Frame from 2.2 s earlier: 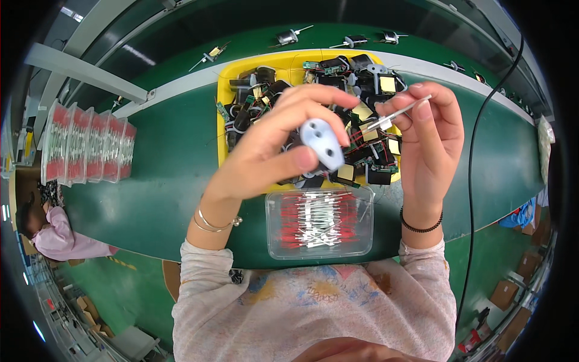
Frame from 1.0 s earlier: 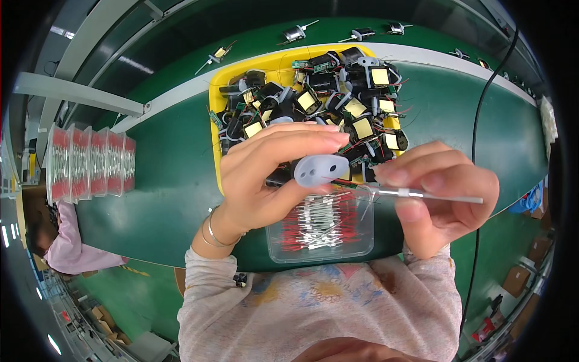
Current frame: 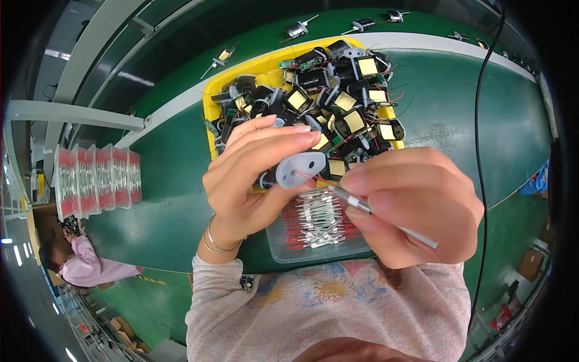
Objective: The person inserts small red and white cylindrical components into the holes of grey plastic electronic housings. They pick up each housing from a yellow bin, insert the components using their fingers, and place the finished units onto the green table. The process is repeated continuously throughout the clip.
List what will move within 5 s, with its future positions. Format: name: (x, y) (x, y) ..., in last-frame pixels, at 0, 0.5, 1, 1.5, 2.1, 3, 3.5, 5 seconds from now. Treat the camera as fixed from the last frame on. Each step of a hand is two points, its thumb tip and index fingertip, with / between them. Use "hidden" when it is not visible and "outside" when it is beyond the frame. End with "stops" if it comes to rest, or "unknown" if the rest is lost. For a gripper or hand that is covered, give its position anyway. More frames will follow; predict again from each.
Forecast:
black housing with grey cap: (291, 171) (292, 171) (295, 186) (284, 169) (284, 151) (287, 148) (276, 165) (234, 51)
white pin with red wires: (380, 215) (375, 221) (347, 204) (315, 163) (334, 129) (338, 166) (305, 202) (248, 51)
left hand: (318, 176)/(304, 136) (312, 173)/(301, 138) (319, 198)/(301, 150) (300, 185)/(281, 156) (300, 166)/(283, 143) (285, 162)/(284, 144) (293, 162)/(278, 151) (239, 95)/(227, 89)
right hand: (353, 199)/(383, 187) (347, 205)/(381, 197) (338, 192)/(344, 184) (342, 175)/(333, 168) (329, 134)/(330, 122) (310, 159)/(304, 120) (319, 159)/(305, 134) (321, 223)/(315, 218)

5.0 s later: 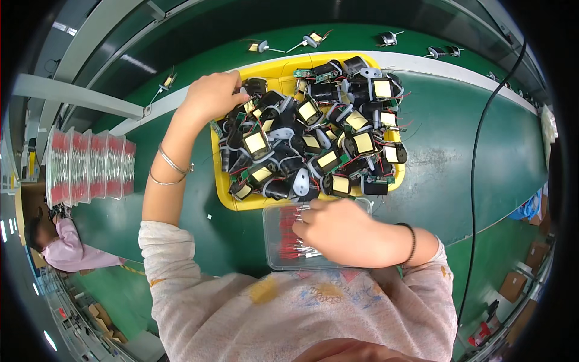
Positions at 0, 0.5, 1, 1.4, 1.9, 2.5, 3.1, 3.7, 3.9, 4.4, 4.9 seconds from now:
black housing with grey cap: (248, 90) (257, 92) (254, 149) (285, 198) (283, 186) (268, 184) (243, 201) (284, 212) (289, 213) (302, 203) (314, 203)
white pin with red wires: hidden hidden (358, 175) (345, 153) (329, 183) (319, 202) (340, 157) (338, 189) (350, 185) (444, 181) (411, 214)
left hand: (248, 96)/(235, 88) (256, 105)/(256, 76) (229, 158)/(270, 125) (310, 230)/(304, 180) (298, 211)/(300, 177) (285, 213)/(284, 169) (252, 237)/(259, 178) (300, 256)/(308, 206) (306, 259)/(314, 207) (308, 250)/(321, 188) (326, 249)/(318, 185)
right hand: (319, 236)/(314, 230) (315, 240)/(311, 232) (358, 194)/(342, 179) (352, 154)/(343, 147) (363, 147)/(355, 134) (329, 232)/(326, 227) (375, 154)/(375, 147) (366, 178)/(367, 172) (350, 203)/(360, 134) (417, 188)/(441, 166) (385, 220)/(405, 203)

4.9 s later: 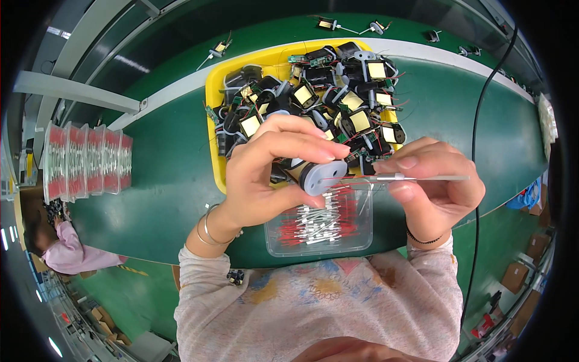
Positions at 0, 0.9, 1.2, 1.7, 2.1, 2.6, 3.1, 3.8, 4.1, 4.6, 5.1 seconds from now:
black housing with grey cap: (314, 175) (336, 168) (334, 167) (331, 165) (329, 164) (328, 165) (326, 191) (296, 134) (280, 136) (287, 169) (297, 136)
white pin with red wires: (414, 178) (422, 219) (420, 226) (415, 220) (415, 200) (361, 168) (352, 190) (341, 94) (333, 106) (324, 212) (263, 124)
left hand: (328, 223)/(318, 156) (326, 203)/(317, 149) (324, 204)/(313, 148) (325, 201)/(310, 143) (324, 198)/(310, 143) (322, 194)/(305, 148) (319, 203)/(308, 183) (297, 137)/(287, 120) (291, 144)/(282, 124) (305, 172)/(295, 157) (282, 131)/(293, 130)
right hand: (388, 186)/(407, 166) (354, 211)/(387, 199) (351, 213)/(381, 205) (350, 210)/(376, 198) (357, 199)/(377, 178) (351, 177)/(357, 163) (363, 194)/(358, 183) (329, 107)/(330, 84) (310, 129)/(313, 91) (321, 158)/(310, 130) (311, 160)/(305, 106)

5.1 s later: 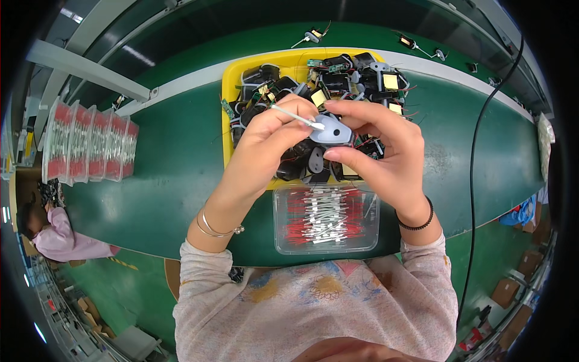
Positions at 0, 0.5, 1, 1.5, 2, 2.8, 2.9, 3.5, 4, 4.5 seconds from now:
black housing with grey cap: (329, 130) (330, 139) (271, 30) (290, 33) stops
white pin with red wires: (297, 117) (286, 124) (287, 27) (309, 36) stops
black housing with grey cap: (289, 86) (289, 86) (289, 86) (298, 92) (294, 102) (322, 150) (330, 160) (329, 161) (339, 157) (338, 160)
white pin with red wires: hidden hidden hidden hidden (325, 225) (389, 115) (384, 121) (440, 114) (431, 189) (429, 200)
left hand: (305, 128)/(315, 128) (301, 134)/(312, 134) (270, 32)/(264, 31) (296, 107)/(296, 89) (304, 111)/(311, 91) (333, 204)/(338, 146) (337, 216)/(347, 163) (342, 192)/(351, 155) (346, 187)/(337, 140) (345, 189)/(332, 143)
right hand: (330, 158)/(331, 106) (347, 167)/(333, 120) (421, 108)/(420, 64) (326, 235)/(321, 228) (329, 228)/(331, 221) (410, 109)/(407, 95) (410, 112)/(406, 99) (418, 122)/(426, 99) (398, 195)/(422, 171) (391, 200)/(417, 180)

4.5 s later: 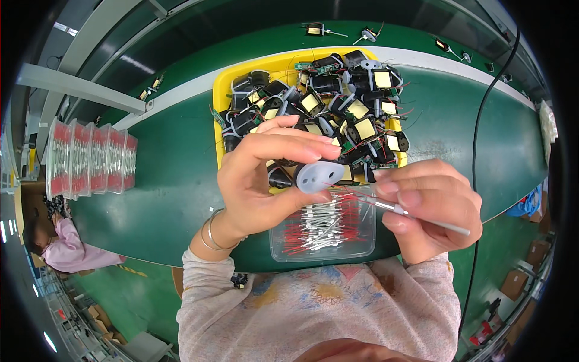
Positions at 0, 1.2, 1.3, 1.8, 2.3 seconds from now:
black housing with grey cap: (313, 176) (329, 181) (330, 182) (323, 193) (325, 197)
white pin with red wires: (416, 215) (387, 241) (385, 243) (371, 192) (341, 195)
right hand: (374, 216)/(401, 194) (350, 226)/(382, 218) (350, 225)/(379, 220) (357, 190)/(360, 178) (358, 223)/(360, 196)

